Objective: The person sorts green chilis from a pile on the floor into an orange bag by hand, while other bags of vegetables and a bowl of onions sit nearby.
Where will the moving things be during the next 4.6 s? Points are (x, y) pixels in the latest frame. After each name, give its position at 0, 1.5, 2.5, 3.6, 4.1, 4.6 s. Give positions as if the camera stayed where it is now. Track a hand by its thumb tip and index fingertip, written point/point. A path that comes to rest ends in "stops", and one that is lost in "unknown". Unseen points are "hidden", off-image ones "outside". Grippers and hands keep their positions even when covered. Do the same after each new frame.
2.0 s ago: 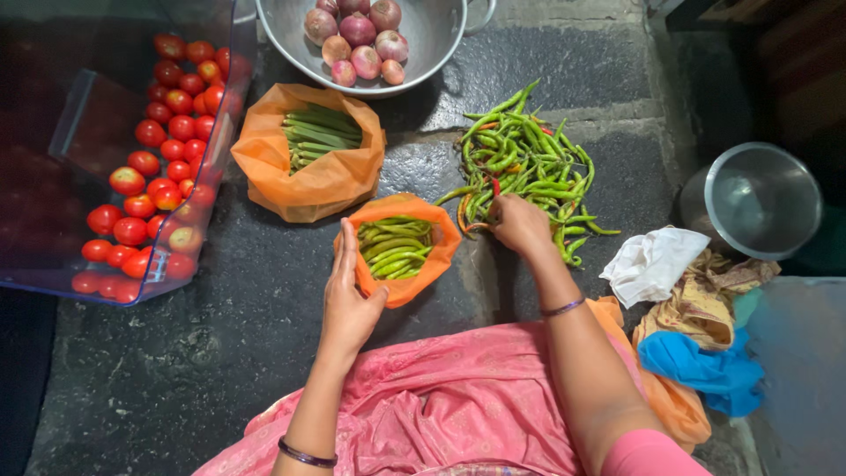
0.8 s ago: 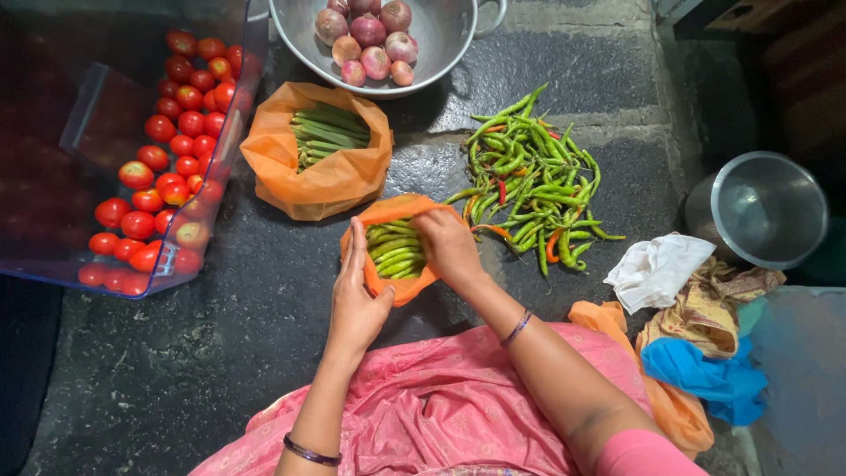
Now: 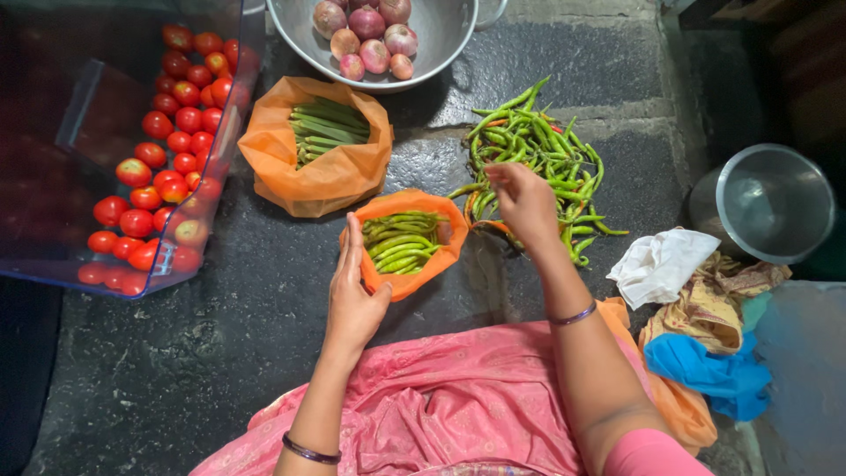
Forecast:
light green chili: hidden (472, 171) (398, 253) (387, 257) hidden hidden
right hand: (499, 188)/(487, 170) (517, 185)/(508, 177) (434, 245)/(419, 245) (413, 260)/(391, 240) (470, 205)/(454, 187) (480, 218)/(480, 210)

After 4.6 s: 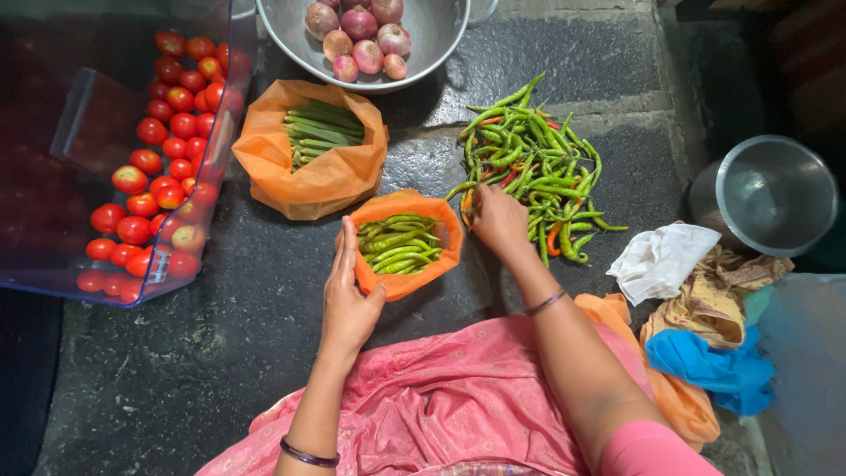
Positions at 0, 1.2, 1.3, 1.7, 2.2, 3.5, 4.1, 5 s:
slender green chili: (461, 188) (416, 238) (404, 240) hidden hidden hidden hidden hidden
short plump green chili: hidden hidden hidden hidden hidden (519, 186) (488, 290) (470, 267)
right hand: (476, 215)/(476, 206) (432, 239)/(432, 233) (419, 234)/(422, 229) (402, 236)/(404, 228) (415, 258)/(389, 237) (545, 157)/(544, 142) (484, 177)/(472, 176) (478, 239)/(476, 225)

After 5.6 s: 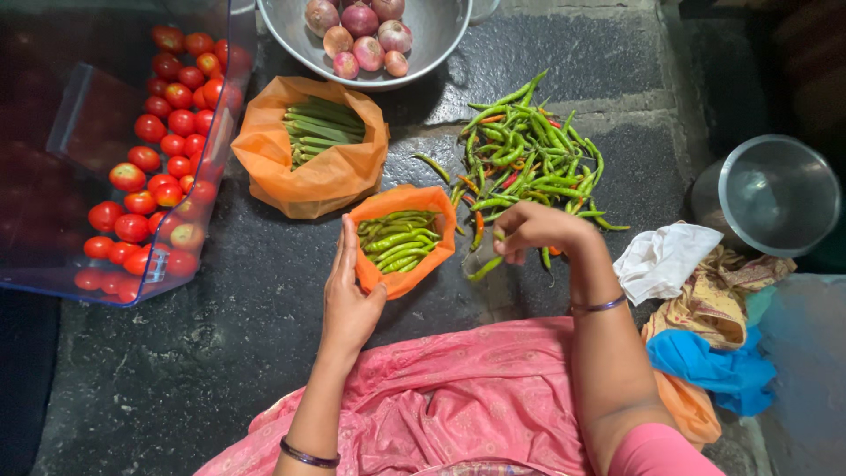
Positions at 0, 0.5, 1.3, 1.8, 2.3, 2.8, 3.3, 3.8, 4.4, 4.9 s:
short plump green chili: (485, 268) (411, 231) (392, 242) hidden hidden hidden hidden hidden hidden hidden
pale green chili: hidden hidden (495, 204) (495, 204) (495, 204) (495, 204) (495, 204) (495, 204) (488, 206) (467, 215)
right hand: (501, 251)/(502, 253) (448, 218)/(437, 219) (436, 250)/(410, 233) (409, 263)/(399, 257) (409, 250)/(403, 239) (442, 225)/(435, 202) (454, 228)/(442, 203) (416, 257)/(408, 245) (482, 222)/(485, 209) (486, 216)/(484, 202)

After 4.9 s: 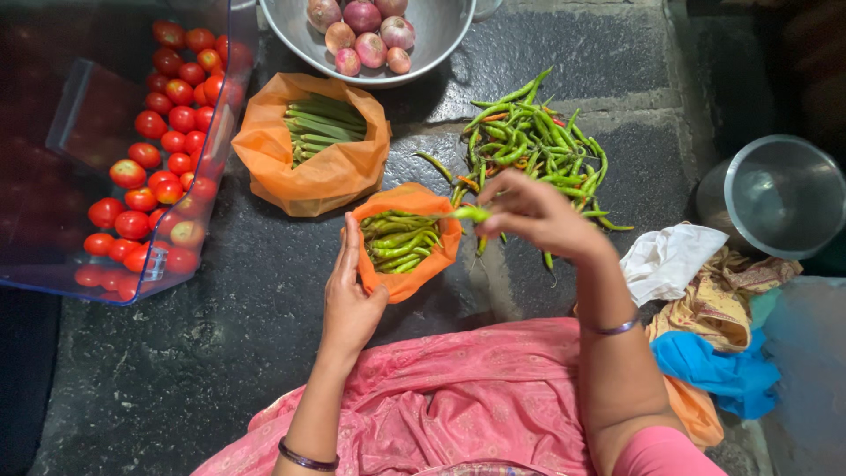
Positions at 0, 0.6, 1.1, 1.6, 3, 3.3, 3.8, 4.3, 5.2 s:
pale green chili: (469, 214) (398, 241) hidden hidden hidden hidden hidden hidden hidden
straight green chili: hidden hidden hidden hidden hidden (540, 190) (531, 175) (398, 233) hidden
orange-green chili: (481, 227) (481, 227) (481, 227) (481, 227) (497, 233) (510, 236) stops
right hand: (489, 215)/(487, 201) (415, 231)/(422, 225) (411, 242)/(403, 231) (400, 262)/(382, 222) (504, 211)/(512, 216) (534, 196)/(542, 189) (555, 190)/(548, 175) (415, 228)/(411, 221) (478, 227)/(448, 189)

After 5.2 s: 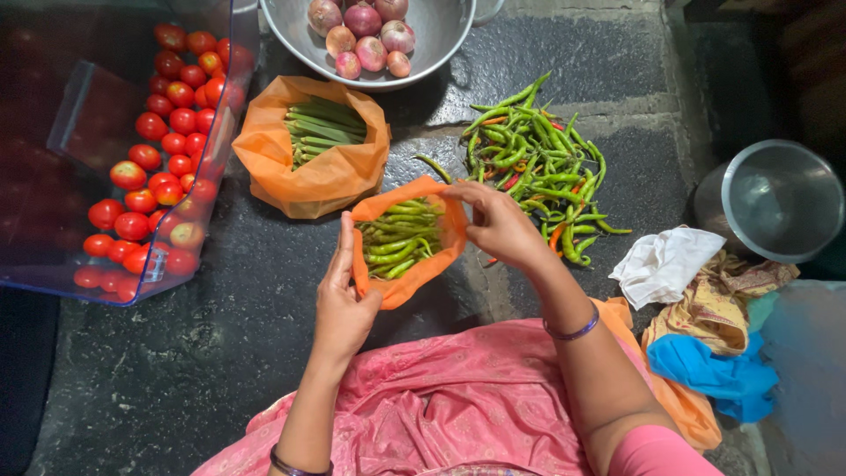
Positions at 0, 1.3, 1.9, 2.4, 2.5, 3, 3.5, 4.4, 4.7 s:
thick curved green chili: hidden hidden hidden hidden hidden (577, 172) (577, 204) (393, 279) (387, 279)
right hand: (476, 230)/(446, 193) (403, 256)/(396, 239) (523, 175)/(526, 148) (505, 186)/(505, 171) (503, 184)/(511, 177) (553, 190)/(553, 170) (539, 201)/(546, 183) (414, 284)/(399, 271) (418, 299)/(394, 289)

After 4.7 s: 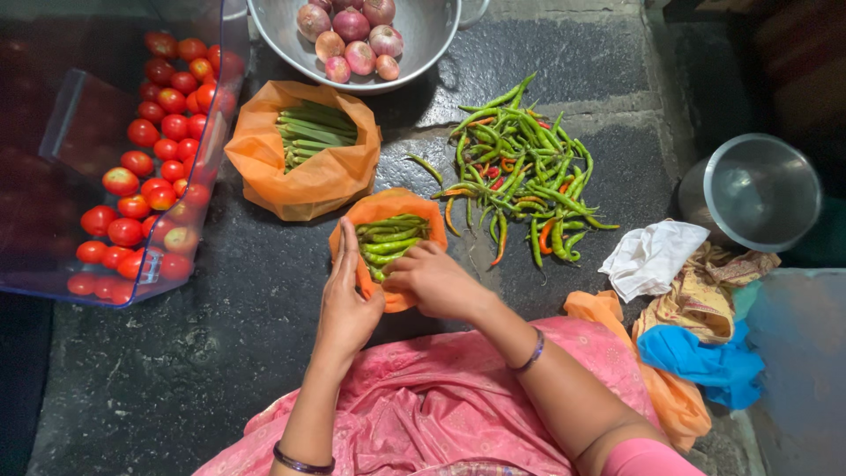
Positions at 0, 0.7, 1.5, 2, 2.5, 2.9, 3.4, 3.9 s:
green chili: hidden hidden (495, 202) (436, 217) (385, 248) hidden hidden hidden
right hand: (411, 296)/(387, 286) (492, 237)/(496, 231) (495, 226)/(497, 210) (429, 233)/(424, 216) (404, 271)/(401, 267) (438, 238)/(440, 221) (457, 233)/(448, 213) (412, 290)/(399, 220)

